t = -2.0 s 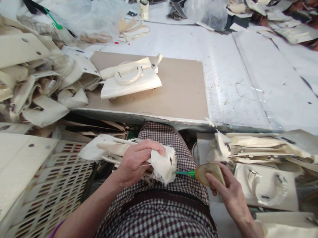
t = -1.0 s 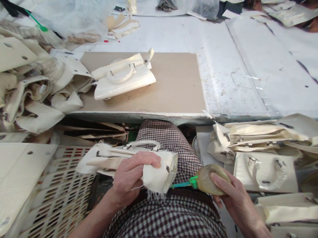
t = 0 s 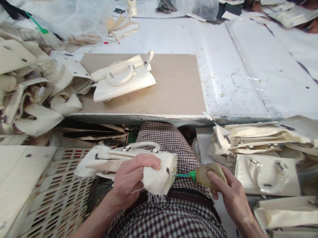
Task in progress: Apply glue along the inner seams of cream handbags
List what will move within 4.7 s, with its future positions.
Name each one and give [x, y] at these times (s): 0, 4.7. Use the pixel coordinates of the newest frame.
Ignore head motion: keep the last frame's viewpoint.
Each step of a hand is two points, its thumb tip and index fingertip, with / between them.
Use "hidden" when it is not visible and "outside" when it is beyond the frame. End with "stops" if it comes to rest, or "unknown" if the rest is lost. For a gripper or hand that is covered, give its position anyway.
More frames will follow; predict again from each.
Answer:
glue bottle with green nozzle: [210, 176] [253, 159]
left hand: [154, 175]/[159, 173] [154, 125]/[154, 129]
right hand: [210, 171]/[209, 170] [264, 156]/[245, 144]

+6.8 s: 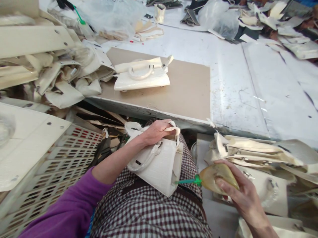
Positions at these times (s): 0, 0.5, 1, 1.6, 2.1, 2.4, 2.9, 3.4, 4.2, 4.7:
glue bottle with green nozzle: [218, 178] [220, 167] [219, 168] [222, 170] [224, 173] [242, 173] [211, 163] [203, 148] [202, 151] [201, 155]
cream handbag: [155, 161] [156, 161] [156, 161] [156, 161] [155, 160] [148, 131] [139, 150] [135, 146] stops
left hand: [177, 131]/[174, 136] [177, 131]/[173, 136] [178, 131]/[174, 137] [176, 131]/[173, 136] [172, 128]/[171, 133] [156, 131]/[158, 125] [150, 159]/[152, 157] [147, 152]/[149, 153] [148, 154]/[150, 155] [148, 158]/[149, 156]
right hand: [217, 179]/[216, 166] [220, 165]/[222, 157] [218, 168]/[221, 157] [222, 167]/[222, 158] [228, 171]/[221, 161] [249, 170]/[236, 160] [211, 161]/[214, 155] [201, 148]/[207, 141] [200, 152]/[205, 143] [199, 155]/[203, 146]

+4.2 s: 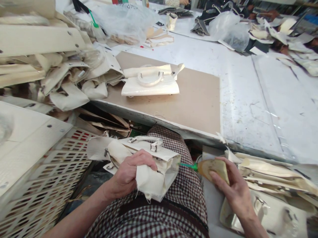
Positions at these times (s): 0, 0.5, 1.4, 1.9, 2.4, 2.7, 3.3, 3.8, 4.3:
glue bottle with green nozzle: [213, 171] [212, 175] [211, 170] [213, 179] [210, 193] [210, 199] [212, 194] [214, 195] [212, 190]
left hand: [155, 174]/[157, 173] [155, 178]/[155, 175] [155, 178]/[156, 176] [156, 185]/[156, 182] [155, 191]/[158, 187] [155, 187]/[158, 184] [158, 184]/[160, 182] [159, 181]/[159, 177] [159, 181]/[159, 178]
right hand: [211, 172]/[216, 161] [210, 175]/[214, 164] [208, 173]/[215, 163] [211, 178]/[214, 169] [208, 187]/[207, 184] [210, 192]/[208, 186] [212, 190]/[211, 184] [214, 191]/[212, 184] [212, 185]/[214, 182]

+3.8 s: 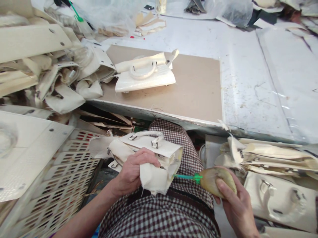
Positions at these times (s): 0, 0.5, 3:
glue bottle with green nozzle: [217, 182] [215, 177] outside
cream handbag: [144, 157] [144, 157] [225, 140]
left hand: [158, 172]/[159, 169] [159, 173]/[160, 170] [257, 60]/[268, 65]
right hand: [217, 178]/[215, 171] [215, 173]/[217, 169] outside

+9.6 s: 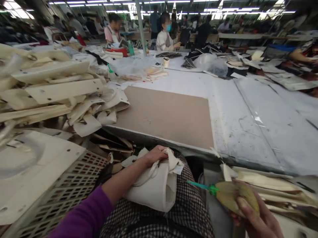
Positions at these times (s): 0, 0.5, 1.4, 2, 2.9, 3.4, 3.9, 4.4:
glue bottle with green nozzle: [236, 198] [213, 181] [205, 174] [205, 174] [208, 181] [210, 188] [209, 183] [212, 201]
right hand: [237, 195]/[233, 183] [211, 179]/[214, 172] [201, 171]/[205, 165] [201, 174]/[206, 165] [205, 178]/[210, 172] [208, 185]/[211, 177] [205, 182]/[210, 173] [209, 198]/[212, 188]

